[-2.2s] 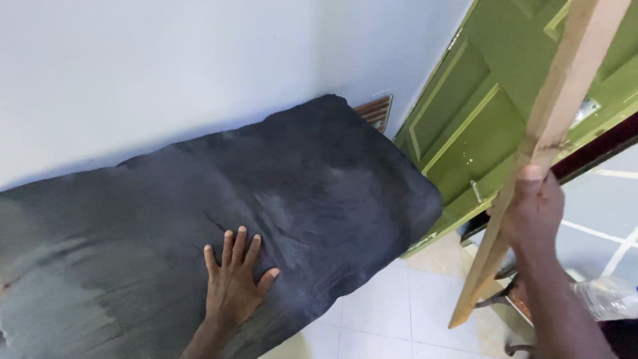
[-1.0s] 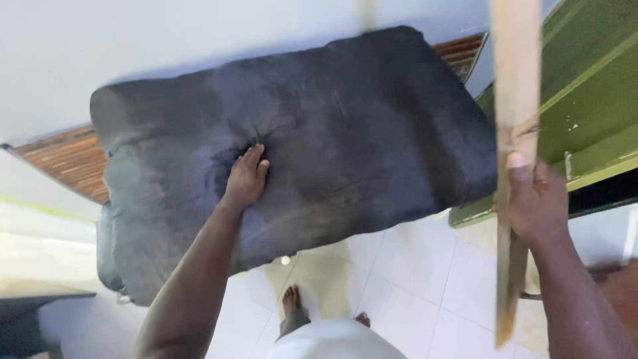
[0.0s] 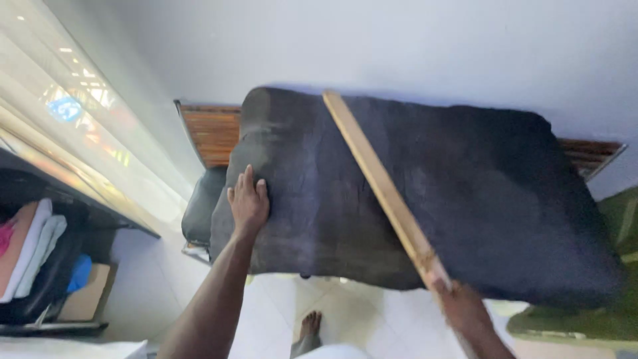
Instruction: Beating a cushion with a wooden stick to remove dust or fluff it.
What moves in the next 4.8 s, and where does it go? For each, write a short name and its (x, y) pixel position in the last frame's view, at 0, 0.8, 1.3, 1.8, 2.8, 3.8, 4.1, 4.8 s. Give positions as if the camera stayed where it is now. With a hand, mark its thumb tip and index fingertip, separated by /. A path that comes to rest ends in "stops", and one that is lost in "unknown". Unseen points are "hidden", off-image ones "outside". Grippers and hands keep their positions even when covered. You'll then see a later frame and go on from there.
long wooden stick: (423, 253) (476, 180) (473, 206) (503, 276) outside outside outside outside
large dark grey cushion: (399, 194) (399, 194) (399, 194) (399, 194) (397, 201) (454, 198) (496, 202) (417, 192)
left hand: (260, 181)/(249, 164) (316, 210)/(300, 187) (367, 221)/(353, 189) (382, 222)/(367, 191) (451, 261)/(439, 219) (602, 296)/(626, 278) (606, 296)/(624, 278) (492, 217)/(471, 189)
right hand: (432, 279)/(441, 301) (456, 218)/(459, 222) (473, 229)/(485, 244) (500, 300)/(500, 318) outside outside outside outside

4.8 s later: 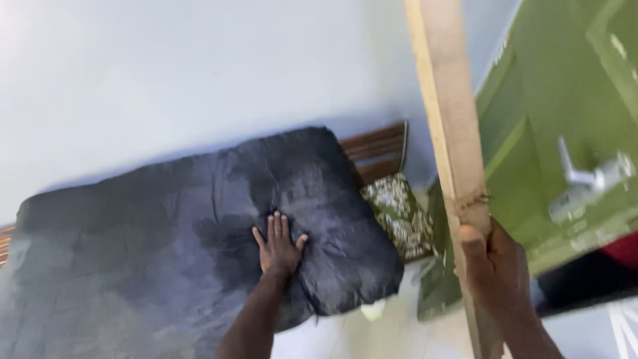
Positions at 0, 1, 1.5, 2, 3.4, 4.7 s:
long wooden stick: (466, 194) (392, 216) (334, 244) (293, 286) (227, 265) (237, 305)
large dark grey cushion: (194, 249) (200, 253) (201, 253) (216, 257) (203, 254) (198, 255)
left hand: (307, 235)/(284, 214) (264, 236)/(261, 219) (195, 267)/(184, 250) outside outside/(108, 358) outside
right hand: (453, 238)/(459, 244) (395, 246)/(410, 266) (343, 262)/(362, 279) (301, 298)/(327, 297) (239, 292)/(259, 288) (259, 326)/(269, 313)

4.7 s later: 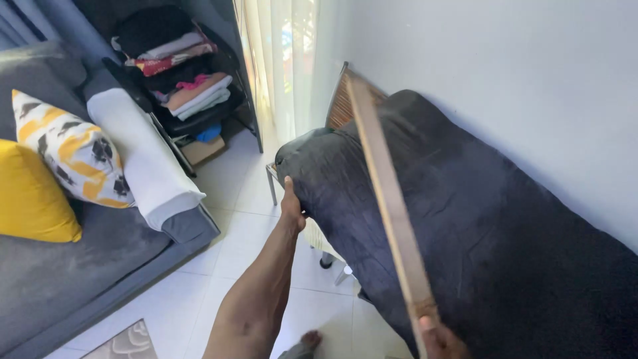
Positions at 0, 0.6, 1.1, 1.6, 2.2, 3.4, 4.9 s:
long wooden stick: (419, 299) (434, 309) (449, 319) (486, 300) (588, 313) outside hidden
large dark grey cushion: (459, 249) (447, 226) (458, 251) (457, 259) (446, 235) (464, 246) (442, 252)
left hand: (290, 167)/(302, 172) (287, 158)/(306, 171) (313, 160)/(311, 165) (290, 169)/(296, 175) (367, 187)/(369, 164) (452, 260)/(454, 232) (419, 248)/(423, 234)

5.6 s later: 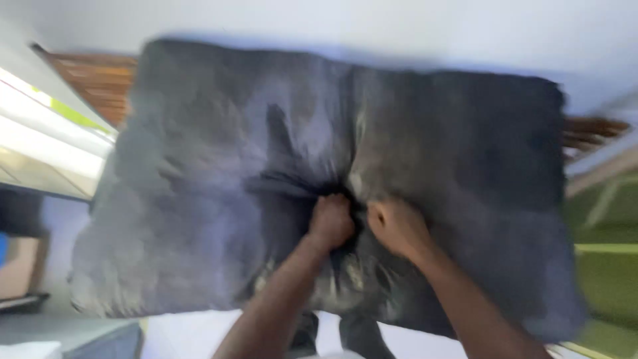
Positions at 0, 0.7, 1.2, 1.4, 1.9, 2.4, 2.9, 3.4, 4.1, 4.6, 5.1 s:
large dark grey cushion: (334, 184) (346, 203) (336, 205) (336, 204) (335, 204) (350, 213) (354, 194) (354, 203) (347, 191) (353, 206) (360, 201)
left hand: (350, 232)/(344, 225) (319, 224)/(310, 221) (290, 211)/(283, 184) (256, 258)/(251, 250) (268, 285)/(269, 259) (271, 259)/(275, 243) (291, 235)/(290, 203) (293, 230)/(284, 212) (270, 191)/(263, 180) (294, 177)/(280, 157) (339, 250)/(342, 234)
right hand: (371, 229)/(378, 226) (353, 187)/(358, 173) (346, 257)/(343, 235) (298, 249)/(282, 237) (285, 244)/(294, 244) (315, 299)/(322, 266) (308, 282)/(330, 268) (347, 224)/(365, 205) (378, 191)/(391, 179) (397, 270)/(399, 252) (444, 245)/(452, 249)

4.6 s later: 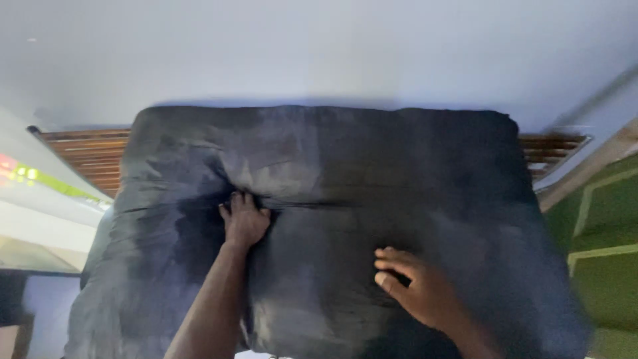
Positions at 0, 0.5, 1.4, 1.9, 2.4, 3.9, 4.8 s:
large dark grey cushion: (324, 224) (330, 218) (325, 217) (337, 216) (335, 224) (332, 224) (313, 226)
left hand: (263, 209)/(245, 192) (320, 270)/(320, 253) (305, 284)/(304, 275) (290, 327)/(296, 344) (305, 307)/(311, 295) (324, 336)/(320, 350) (319, 336)/(299, 307)
right hand: (375, 276)/(375, 258) (414, 241)/(422, 242) (319, 243)/(328, 235) (321, 252)/(320, 237) (349, 255)/(355, 244) (339, 195)/(343, 177) (286, 168)/(293, 144)

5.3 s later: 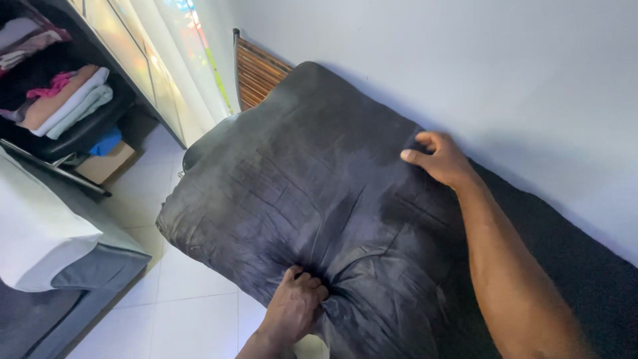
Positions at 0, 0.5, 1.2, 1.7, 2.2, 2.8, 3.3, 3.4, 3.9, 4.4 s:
large dark grey cushion: (394, 234) (389, 235) (389, 230) (402, 241) (413, 249) (420, 261) (406, 266) (403, 259) (402, 269) (396, 263)
left hand: (319, 308)/(321, 301) (322, 307)/(324, 302) (321, 317)/(328, 303) (319, 276)/(318, 257) (360, 266)/(355, 240) (359, 284)/(364, 227) (368, 279)/(364, 228) (384, 290)/(397, 243) (394, 321)/(392, 309) (374, 295)/(375, 289)
right hand: (397, 164)/(414, 151) (410, 151)/(428, 136) (412, 165)/(426, 155) (379, 220)/(387, 204) (389, 287)/(412, 251) (404, 336)/(452, 307) outside outside/(453, 351) outside/(525, 358) (485, 357)/(499, 352)

